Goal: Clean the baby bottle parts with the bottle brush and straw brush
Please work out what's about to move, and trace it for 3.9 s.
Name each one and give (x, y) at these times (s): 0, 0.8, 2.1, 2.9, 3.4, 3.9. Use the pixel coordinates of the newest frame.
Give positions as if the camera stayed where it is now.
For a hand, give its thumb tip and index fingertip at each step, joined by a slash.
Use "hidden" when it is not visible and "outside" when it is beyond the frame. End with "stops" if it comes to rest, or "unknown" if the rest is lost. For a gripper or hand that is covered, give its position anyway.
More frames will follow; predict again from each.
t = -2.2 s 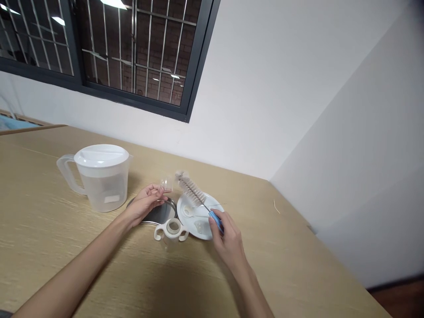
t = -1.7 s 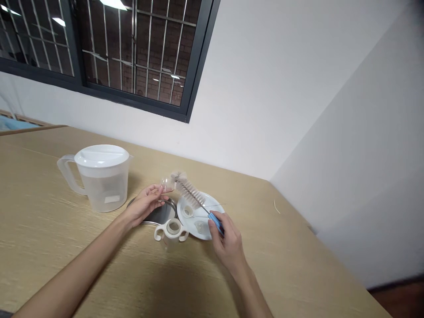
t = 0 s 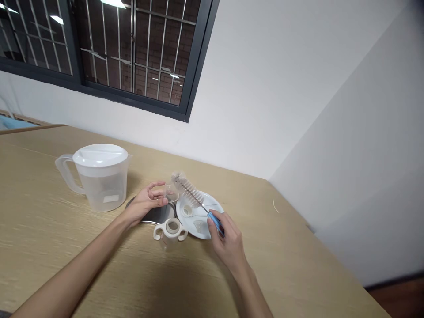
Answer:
clear plastic bottle cap: (172, 193) (170, 194) (166, 190) (162, 190) stops
left hand: (167, 200)/(165, 183) (168, 200)/(162, 184) (167, 197)/(157, 179) (167, 195)/(156, 179) (167, 196)/(157, 180) (168, 198)/(159, 182)

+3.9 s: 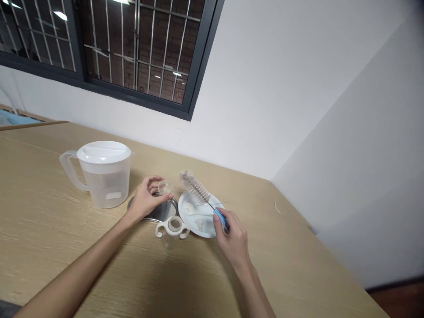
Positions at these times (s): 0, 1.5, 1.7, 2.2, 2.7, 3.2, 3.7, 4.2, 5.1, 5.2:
bottle brush with blue handle: (204, 198) (199, 216) (199, 215) (196, 208) stops
clear plastic bottle cap: (165, 188) (170, 199) stops
left hand: (171, 196)/(161, 180) (173, 212)/(173, 186) (173, 213)/(174, 188) (172, 208)/(171, 182) (172, 209)/(172, 184) (172, 209)/(172, 185) (171, 210)/(172, 185) (172, 205)/(171, 185) (172, 204)/(171, 184) (171, 201)/(170, 184)
right hand: (216, 219)/(215, 211) (214, 225)/(212, 223) (214, 225)/(211, 222) (214, 222)/(211, 215) (214, 221)/(208, 219) (213, 222)/(209, 219) (213, 221)/(210, 216) (212, 221)/(210, 216) (214, 221)/(213, 218) (214, 220)/(214, 217)

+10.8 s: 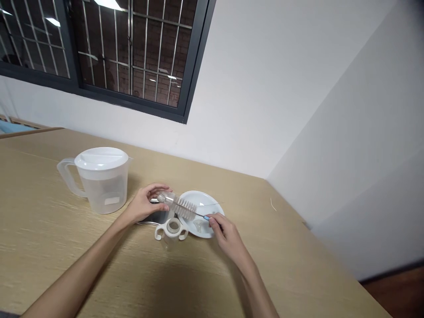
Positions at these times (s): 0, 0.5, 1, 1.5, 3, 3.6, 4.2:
bottle brush with blue handle: (192, 212) (192, 212) (192, 209) (199, 207) (199, 200) (204, 197) (202, 197)
clear plastic bottle cap: (166, 200) (165, 200) (165, 199) (159, 191) (167, 190) (168, 191) (165, 188)
left hand: (168, 208)/(168, 189) (169, 208)/(168, 189) (168, 206)/(167, 189) (163, 197)/(161, 182) (165, 196)/(163, 184) (168, 199)/(165, 184) (164, 194)/(164, 186)
right hand: (211, 220)/(205, 221) (212, 220)/(206, 222) (213, 220)/(207, 214) (218, 218)/(213, 213) (217, 216)/(212, 212) (222, 214)/(217, 210) (222, 215)/(217, 210)

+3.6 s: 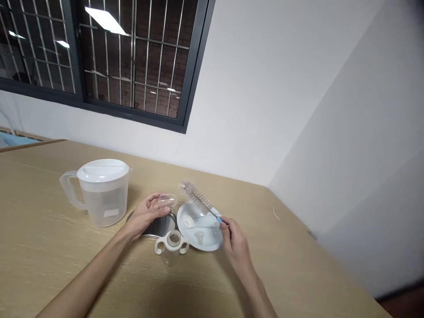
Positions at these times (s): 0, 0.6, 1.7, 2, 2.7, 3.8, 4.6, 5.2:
bottle brush with blue handle: (205, 207) (203, 207) (200, 210) (209, 202) (215, 199) (224, 197) (240, 194) (228, 198)
clear plastic bottle cap: (168, 201) (166, 198) (165, 197) (152, 191) (144, 217) (148, 226) stops
small white bottle ring: (188, 222) (188, 222) (188, 222) (188, 222) (188, 222) (188, 222) (193, 219) (192, 205)
left hand: (168, 209)/(165, 194) (164, 204)/(164, 196) (159, 195)/(167, 199) (154, 192)/(154, 189) (145, 216)/(145, 207) (161, 201)/(160, 207) (191, 230)/(194, 218) (192, 211)/(193, 200)
right hand: (223, 224)/(218, 220) (223, 225)/(218, 220) (218, 227)/(213, 221) (226, 223)/(223, 217) (229, 222)/(226, 216) (238, 219)/(234, 214) (253, 217)/(247, 212) (242, 217)/(237, 213)

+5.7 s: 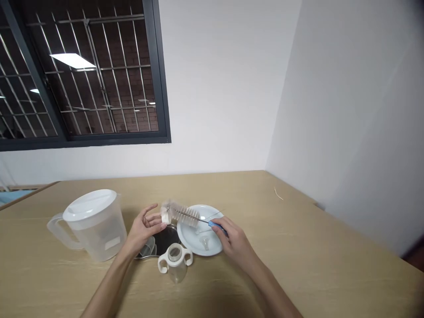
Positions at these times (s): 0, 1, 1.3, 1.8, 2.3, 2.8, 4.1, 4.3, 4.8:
bottle brush with blue handle: (194, 218) (194, 220) (196, 215) (198, 216) (200, 214) (200, 212) (197, 217) stops

